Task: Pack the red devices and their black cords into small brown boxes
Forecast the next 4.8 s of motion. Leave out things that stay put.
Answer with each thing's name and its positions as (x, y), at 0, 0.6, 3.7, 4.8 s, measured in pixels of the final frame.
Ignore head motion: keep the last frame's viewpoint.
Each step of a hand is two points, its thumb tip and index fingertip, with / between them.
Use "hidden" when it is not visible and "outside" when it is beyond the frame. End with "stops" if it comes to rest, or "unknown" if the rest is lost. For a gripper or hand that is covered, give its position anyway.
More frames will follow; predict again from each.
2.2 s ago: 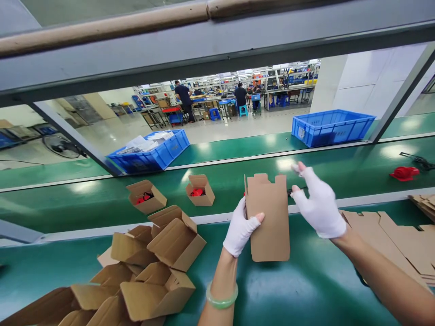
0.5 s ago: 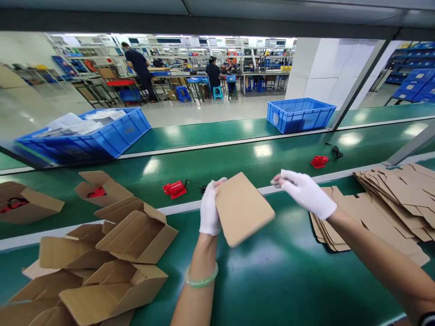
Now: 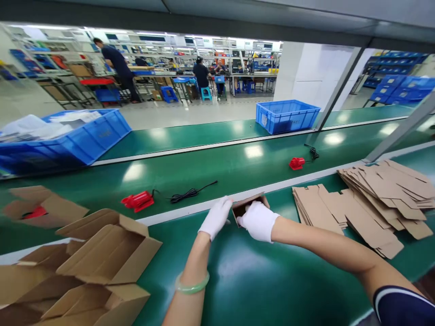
red device with black cord: (297, 164) (286, 162) (226, 218) (228, 220)
left hand: (233, 197)/(232, 198) (217, 193)/(215, 191) (256, 223)/(243, 200) (251, 223)/(241, 204)
right hand: (247, 223)/(242, 219) (294, 165)/(289, 161) (257, 211)/(255, 208) (247, 217)/(245, 212)

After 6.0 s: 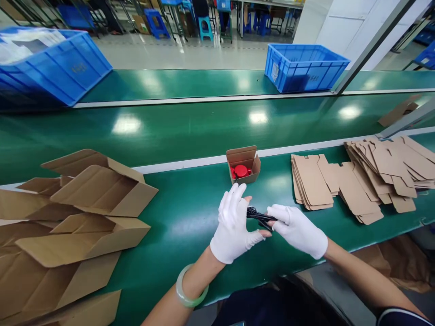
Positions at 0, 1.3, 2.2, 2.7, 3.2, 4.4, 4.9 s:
small brown cardboard box: (243, 166) (239, 170) (245, 170) (252, 176) (248, 175) (248, 176) (218, 131)
red device with black cord: (241, 171) (243, 177) (246, 179) (254, 183) (252, 183) (251, 181) (219, 133)
left hand: (273, 236)/(254, 198) (258, 197)/(249, 182) (251, 190)/(250, 193) (250, 192)/(250, 193) (251, 192)/(251, 192) (249, 193)/(253, 190) (216, 140)/(216, 144)
right hand: (269, 218)/(268, 225) (267, 176)/(268, 174) (255, 179)/(256, 181) (283, 182)/(279, 182) (258, 182)/(256, 183) (259, 191)/(257, 192) (296, 193)/(296, 196)

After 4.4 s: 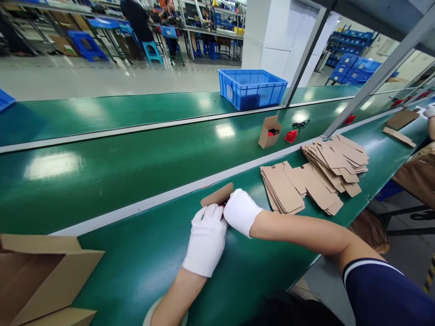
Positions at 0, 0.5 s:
small brown cardboard box: (219, 201) (176, 158)
red device with black cord: (223, 206) (178, 161)
left hand: (223, 220)/(226, 215) (176, 170)/(177, 174)
right hand: (233, 215)/(231, 215) (269, 206)/(270, 208)

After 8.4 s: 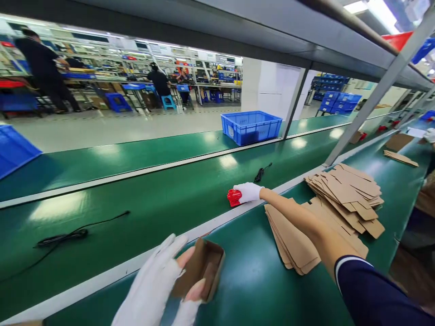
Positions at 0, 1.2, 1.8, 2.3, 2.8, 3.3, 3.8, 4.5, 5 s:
small brown cardboard box: (200, 270) (197, 270) (206, 267) (208, 266) (210, 282) (213, 309) stops
red device with black cord: (235, 197) (213, 280) (198, 306) (198, 293) (202, 286) (208, 283) (219, 323) (211, 320) outside
left hand: (193, 279)/(193, 244) (212, 289)/(181, 273) (217, 291)/(196, 271) (212, 293)/(194, 274) unknown
right hand: (239, 202)/(237, 196) (231, 276)/(225, 260) (213, 303)/(205, 299) outside/(202, 304) outside/(200, 314) (260, 294)/(260, 285) outside outside outside

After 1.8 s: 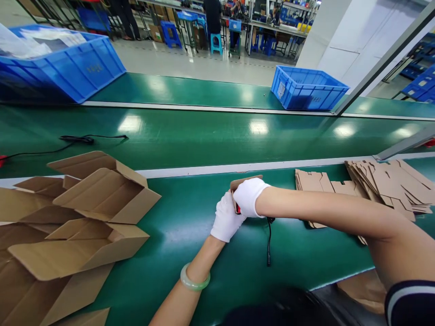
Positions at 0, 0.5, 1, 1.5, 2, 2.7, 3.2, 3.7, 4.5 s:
small brown cardboard box: (243, 190) (246, 190) (252, 195) (261, 204) (261, 204) (261, 204) (261, 204) (263, 219) (273, 219)
red device with black cord: (239, 206) (241, 198) (243, 197) (243, 201) (267, 211) (257, 210) (258, 216) (260, 228) (267, 225)
right hand: (248, 209)/(244, 205) (248, 219)/(242, 206) (242, 228)/(240, 211) (277, 223)/(278, 219) (313, 256)/(302, 254) (274, 250)/(275, 227) (280, 234)/(275, 222) (281, 230)/(282, 223) (283, 242)/(281, 234)

